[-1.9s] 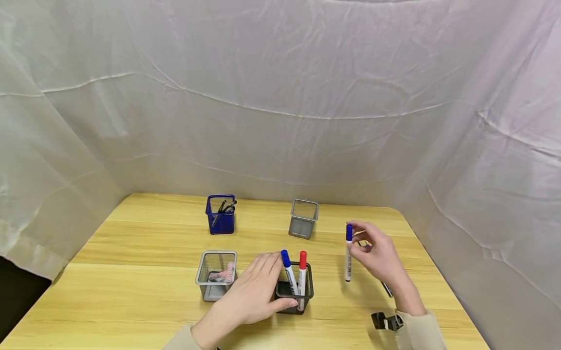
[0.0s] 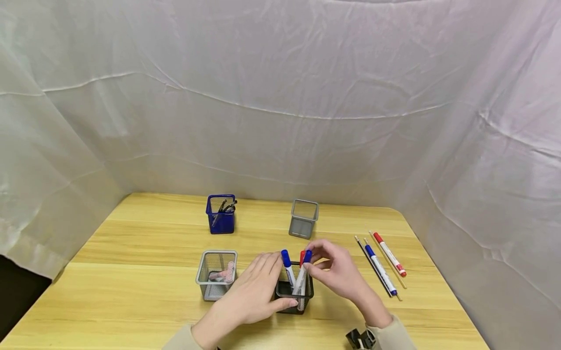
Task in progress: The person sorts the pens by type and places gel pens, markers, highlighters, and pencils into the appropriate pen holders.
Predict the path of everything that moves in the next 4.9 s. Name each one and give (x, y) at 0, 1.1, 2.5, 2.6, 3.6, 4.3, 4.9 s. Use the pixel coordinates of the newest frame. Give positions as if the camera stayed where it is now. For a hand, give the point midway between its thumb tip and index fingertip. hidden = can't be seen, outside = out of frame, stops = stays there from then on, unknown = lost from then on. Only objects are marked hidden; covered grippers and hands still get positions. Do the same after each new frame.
right hand: (306, 259) (303, 261) (355, 229) (360, 228) (372, 248) (370, 260) (370, 258)

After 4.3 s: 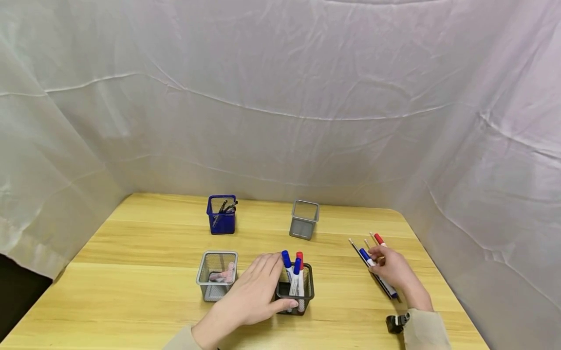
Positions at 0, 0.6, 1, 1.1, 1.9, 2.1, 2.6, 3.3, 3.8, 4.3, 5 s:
white marker with blue cap: (378, 272) (377, 272) (375, 268) (374, 267) (357, 254) (352, 251) (341, 249) (322, 257) (307, 269) (303, 276) (299, 281)
right hand: (371, 261) (370, 259) (367, 252) (367, 251) (359, 237) (356, 233) (349, 232) (328, 241) (309, 254) (306, 262) (307, 260)

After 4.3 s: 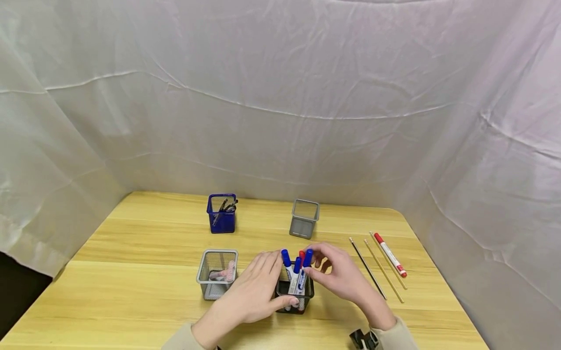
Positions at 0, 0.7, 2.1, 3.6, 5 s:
white marker with red cap: (390, 255) (390, 255) (390, 255) (390, 254) (374, 227)
right hand: (306, 261) (307, 259) (394, 227) (397, 258) (380, 231)

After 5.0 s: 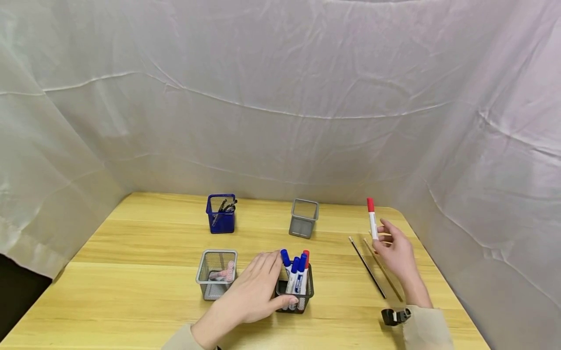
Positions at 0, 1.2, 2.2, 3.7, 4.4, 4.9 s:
white marker with red cap: (373, 226) (334, 230) (307, 260) (303, 284) stops
right hand: (379, 230) (336, 239) (307, 263) (308, 278) (337, 240) unknown

